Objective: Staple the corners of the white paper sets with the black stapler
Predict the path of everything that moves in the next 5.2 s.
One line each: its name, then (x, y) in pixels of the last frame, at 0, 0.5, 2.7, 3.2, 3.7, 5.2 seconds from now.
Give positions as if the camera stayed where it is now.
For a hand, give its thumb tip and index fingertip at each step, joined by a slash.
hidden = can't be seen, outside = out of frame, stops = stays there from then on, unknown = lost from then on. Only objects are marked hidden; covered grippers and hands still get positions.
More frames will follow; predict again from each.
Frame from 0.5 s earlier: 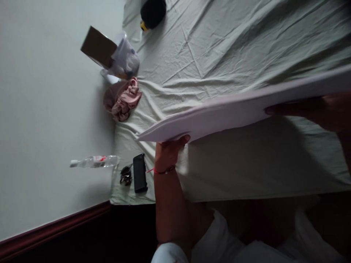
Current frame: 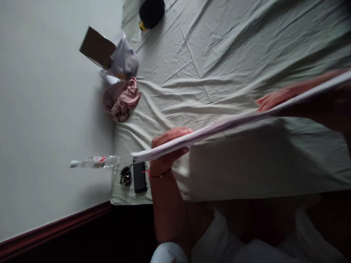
stack of white paper sheets: (233, 123) (239, 98) (234, 97) (234, 97) (233, 102) (227, 103)
left hand: (189, 147)/(176, 137) (190, 134)/(180, 127) (193, 131)/(188, 125) (159, 129)/(154, 125) (156, 131)/(152, 127) (171, 129)/(171, 122)

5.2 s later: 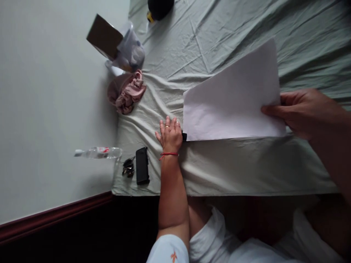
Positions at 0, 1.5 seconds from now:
left hand: (176, 124)/(175, 117) (189, 125)/(184, 132)
right hand: (260, 111)/(259, 110) (281, 88)/(281, 89)

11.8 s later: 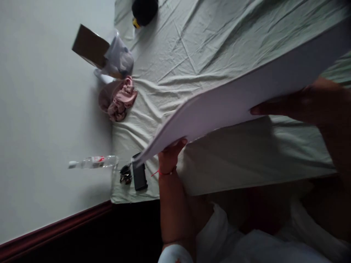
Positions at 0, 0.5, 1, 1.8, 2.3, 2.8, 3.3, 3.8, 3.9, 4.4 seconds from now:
stack of white paper sheets: (230, 102) (223, 96) (220, 102) (220, 107) (222, 109) (220, 104) (221, 103) (220, 102) (219, 101) (231, 62)
left hand: (184, 140)/(172, 133) (179, 129)/(174, 123) (180, 129)/(176, 124) (141, 140)/(149, 136) (158, 136)/(160, 131) (164, 137)/(166, 130) (165, 138)/(168, 131) (168, 137)/(172, 132) (166, 137)/(172, 133) (158, 127)/(165, 123)

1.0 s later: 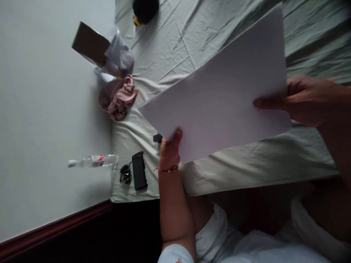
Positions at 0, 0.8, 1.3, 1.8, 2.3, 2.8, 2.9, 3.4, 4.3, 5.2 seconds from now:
stack of white paper sheets: (222, 101) (221, 107) (223, 109) (221, 103) (222, 102) (222, 101) (221, 100) (233, 61) (257, 66) (241, 66)
left hand: (181, 128)/(177, 124) (141, 139)/(150, 136) (159, 135)/(160, 130) (165, 136)/(166, 129) (166, 137)/(169, 130) (168, 136)/(172, 132) (167, 136)/(172, 132) (159, 126)/(166, 122) (198, 120)/(193, 123) (184, 119)/(185, 122)
right hand: (256, 105)/(253, 103) (242, 112)/(243, 112) (241, 112)/(243, 112) (240, 111)/(243, 114) (240, 110)/(242, 111) (238, 109)/(239, 112) (238, 108)/(239, 112) (273, 70)/(276, 69) (297, 62)/(291, 68) (280, 57)/(282, 72)

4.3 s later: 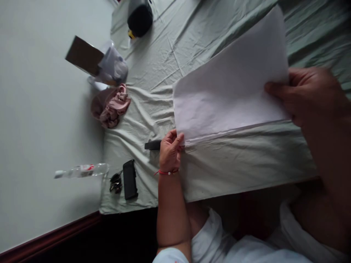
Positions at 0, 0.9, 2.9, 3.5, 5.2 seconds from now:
stack of white paper sheets: (231, 86) (218, 86) (218, 90) (216, 99) (211, 104)
left hand: (184, 132)/(181, 133) (171, 131)/(173, 132) (169, 132)/(172, 134) (167, 132)/(165, 139) (165, 145)/(152, 139)
right hand: (263, 84)/(261, 87) (248, 81)/(253, 91) (252, 80)/(252, 89) (247, 83)/(248, 92) (239, 113)/(246, 111)

